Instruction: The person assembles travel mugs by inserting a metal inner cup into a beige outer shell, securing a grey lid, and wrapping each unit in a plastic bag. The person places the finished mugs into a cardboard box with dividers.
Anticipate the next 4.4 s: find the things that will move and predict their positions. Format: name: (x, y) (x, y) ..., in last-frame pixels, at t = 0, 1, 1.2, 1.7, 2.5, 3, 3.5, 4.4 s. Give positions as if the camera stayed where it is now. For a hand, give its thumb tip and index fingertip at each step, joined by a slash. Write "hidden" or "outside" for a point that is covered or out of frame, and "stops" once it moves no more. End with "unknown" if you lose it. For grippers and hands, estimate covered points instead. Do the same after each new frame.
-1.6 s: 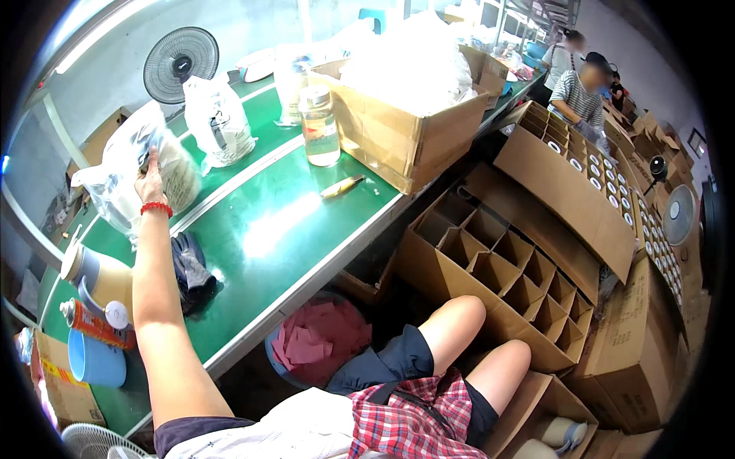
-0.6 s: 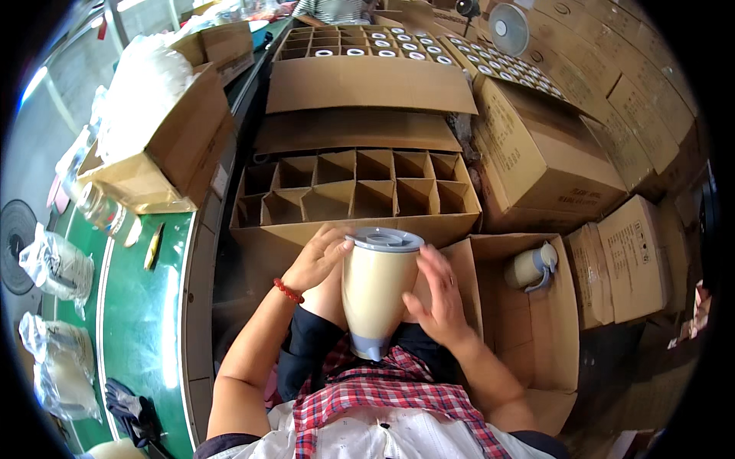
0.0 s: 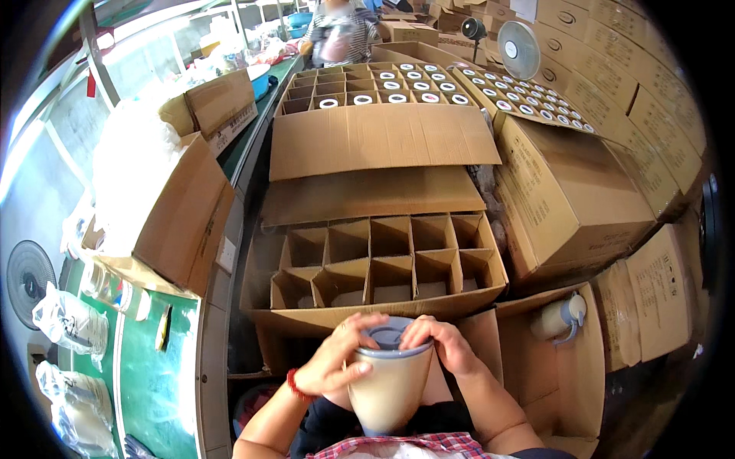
beige flask shell with grey handle: (388, 384) (393, 365) stops
round grey lid: (390, 339) (388, 305) (335, 260) (334, 268) (342, 248) (255, 198) (228, 193) (227, 170)
cardboard box with dividers: (377, 264) (377, 264) (377, 264) (377, 264) (377, 264) (371, 252) (349, 241) (348, 244)
left hand: (377, 370)/(380, 344) (383, 312)/(369, 289) (308, 249)/(308, 262) (324, 257)/(314, 271) (336, 244)/(328, 252) (264, 211)/(273, 205) (248, 189)/(257, 197) (242, 182)/(251, 185)
right hand: (443, 332)/(415, 353) (394, 269)/(361, 286) (395, 271)/(395, 231) (340, 293)/(337, 234) (344, 271)/(341, 218) (347, 252)/(347, 245) (285, 198)/(279, 192) (317, 201)/(313, 191)

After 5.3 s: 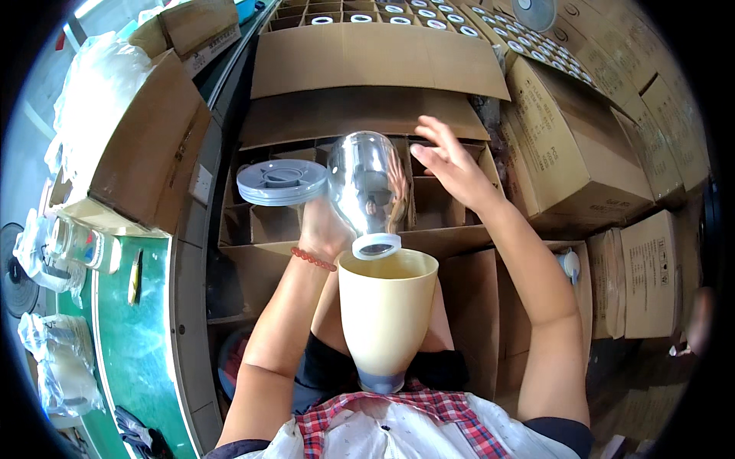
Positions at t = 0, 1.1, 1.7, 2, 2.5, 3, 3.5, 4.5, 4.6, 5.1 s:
beige flask shell with grey handle: (386, 316) (386, 316) (386, 316) (386, 316) (387, 322) (386, 324) (376, 329) (403, 323) stops
round grey lid: (283, 181) (272, 205) (300, 210) (369, 211) (395, 260) (392, 263) (384, 274) (418, 268) (404, 262) (421, 272)
shiny silver inner flask: (367, 189) (393, 271) (386, 284) (388, 278) hidden hidden hidden hidden hidden hidden
left hand: (319, 163)/(365, 160) (284, 229)/(307, 220) (281, 243)/(278, 222) (333, 238)/(331, 213) (342, 260)/(361, 261) (326, 255)/(356, 246) (328, 267)/(354, 277) (431, 280)/(430, 251) (447, 293)/(441, 276) (429, 280)/(431, 256)
right hand: (415, 149)/(423, 121) (418, 290)/(377, 260) (402, 297)/(401, 265) (426, 189)/(391, 186) (440, 272)/(426, 269) (454, 248)/(414, 257) (429, 268)/(411, 248) (417, 197)/(380, 215) (385, 210)/(349, 242) (423, 206)/(387, 227)

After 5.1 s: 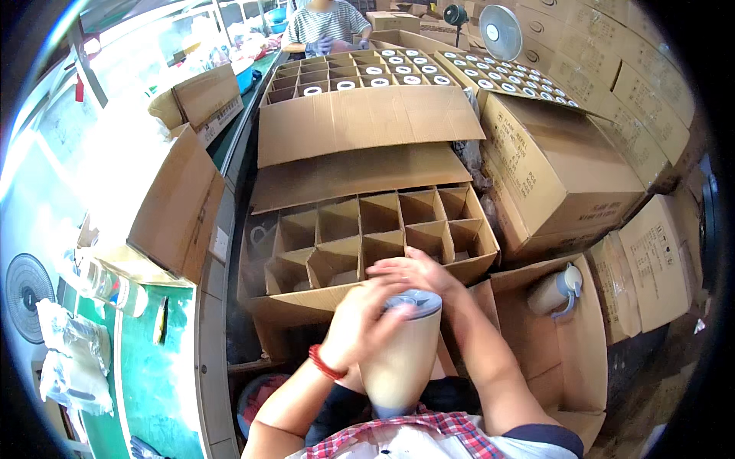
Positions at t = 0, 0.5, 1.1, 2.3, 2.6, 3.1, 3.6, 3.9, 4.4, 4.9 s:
beige flask shell with grey handle: (401, 358) (382, 362) (385, 364) (406, 359) (387, 364) (401, 357) (395, 359) (380, 368) (410, 395) (402, 410)
round grey lid: (404, 304) (378, 317) (383, 318) (407, 304) (387, 316) (401, 304) (399, 307) (383, 324) (409, 350) (407, 375)
left hand: (407, 305)/(407, 287) (328, 312)/(347, 327) (333, 326)/(352, 335) (413, 332)/(417, 324) (328, 317)/(346, 329) (413, 330)/(417, 321) (376, 330)/(384, 321) (354, 344)/(363, 342) (422, 381)/(415, 380) (393, 397)/(384, 403)
right hand: (402, 249)/(374, 272) (422, 313)/(409, 302) (413, 305)/(396, 298) (392, 269)/(353, 295) (421, 305)/(404, 303) (383, 273)/(346, 292) (405, 277)/(382, 289) (384, 312)/(369, 315) (403, 351)/(430, 343) (426, 382)/(406, 369)

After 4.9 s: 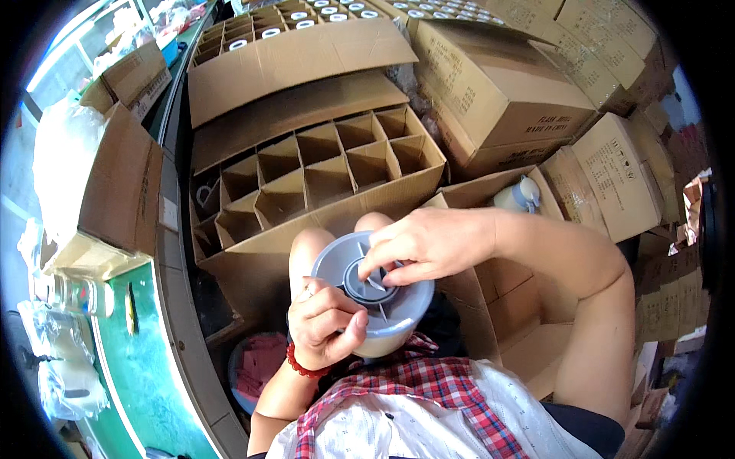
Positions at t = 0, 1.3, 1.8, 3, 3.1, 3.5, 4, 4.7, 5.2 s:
beige flask shell with grey handle: (379, 327) (331, 266) (345, 283) (345, 283) (345, 283) (345, 283) (345, 283) (330, 256) (214, 291)
round grey lid: (372, 282) (314, 217) (337, 225) (337, 225) (337, 225) (337, 225) hidden hidden hidden
clear plastic bag: hidden (400, 75) (357, 125) (342, 166) (339, 173) (338, 190) (332, 197) (314, 243) (200, 308)
left hand: (365, 312)/(356, 321) (266, 223)/(276, 245) (315, 154)/(322, 164) (281, 251)/(279, 244) (292, 270)/(291, 264) (289, 288)/(288, 284) (297, 327)/(297, 300) (394, 353)/(395, 336) (187, 342)/(164, 314)
right hand: (394, 287)/(370, 276) (390, 83)/(397, 83) (374, 192)/(376, 190) (381, 209)/(379, 207) (384, 222)/(379, 218) (391, 238)/(388, 235) (394, 236)/(393, 234) (477, 340)/(478, 345) (506, 203)/(515, 193)

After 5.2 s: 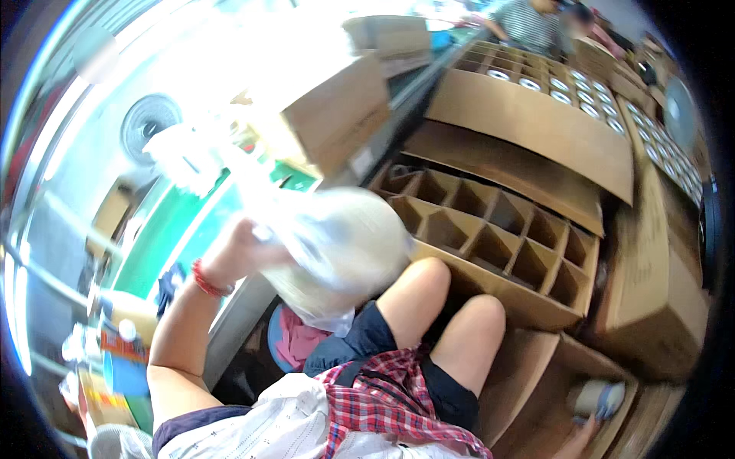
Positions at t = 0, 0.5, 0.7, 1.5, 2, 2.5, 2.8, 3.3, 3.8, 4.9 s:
beige flask shell with grey handle: (335, 247) (149, 225) (156, 229) (162, 208) stops
clear plastic bag: (316, 247) (140, 220) (148, 225) (158, 205) stops
beige flask shell with grey handle: (595, 399) (581, 403) (595, 387) (406, 334) (422, 337) (430, 323) (432, 335) (437, 329) stops
round grey lid: hidden hidden hidden (429, 279) (449, 296) (455, 287) (457, 295) (476, 242) (434, 204) (420, 191)
left hand: (286, 254)/(290, 225) (133, 208)/(141, 224) (158, 204)/(154, 217) (401, 279)/(407, 267) (419, 258)/(437, 287) (409, 231)/(439, 245) (434, 300)/(452, 269) (462, 222)/(470, 210) (421, 222)/(423, 197) (407, 226)/(398, 194)
right hand: (595, 392)/(608, 391) (568, 413)/(583, 408) (579, 421)/(577, 420) (442, 349)/(455, 327) (480, 297)/(458, 310) (504, 285)/(477, 283) (496, 267)/(463, 263) (484, 242)/(473, 236) (436, 211)/(466, 168) (421, 218)/(447, 182)

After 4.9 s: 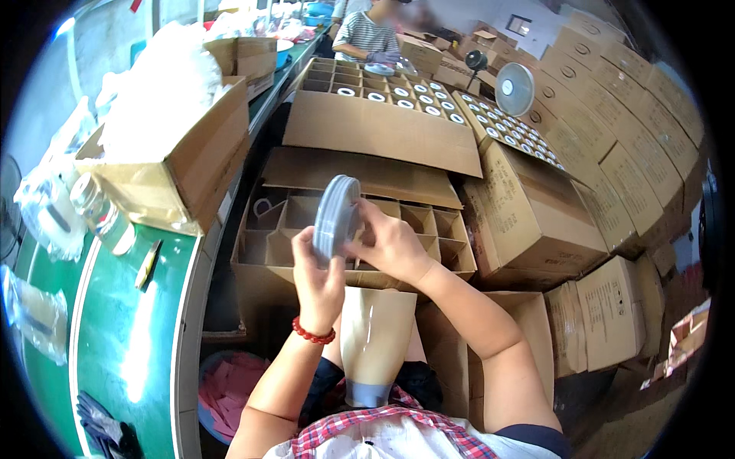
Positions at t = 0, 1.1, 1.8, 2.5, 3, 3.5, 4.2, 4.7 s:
beige flask shell with grey handle: (374, 342) (374, 342) (374, 342) (374, 342) (374, 342) (374, 342) (374, 342) (338, 334)
round grey lid: (336, 220) (237, 296) (229, 284) (297, 220) (312, 212) (289, 207) (271, 217) hidden
shiny silver inner flask: (263, 208) (263, 212) (260, 197) (359, 226) (373, 229) (344, 229) (314, 230) (251, 227)
white sealing ring: (263, 208) (263, 211) (260, 193) (361, 262) (370, 277) hidden hidden hidden
left hand: (335, 257)/(318, 228) (246, 298)/(255, 298) (260, 271)/(271, 259) (324, 220)/(349, 214) (343, 219)/(365, 219) (320, 205)/(345, 198) (286, 216)/(313, 212) (249, 209)/(271, 201)
right hand: (344, 245)/(356, 206) (274, 208)/(269, 207) (279, 198)/(271, 195) (404, 224)/(407, 195) (400, 202)/(398, 195) (358, 244)/(361, 212) (363, 222)/(347, 195) (399, 297)/(400, 294)

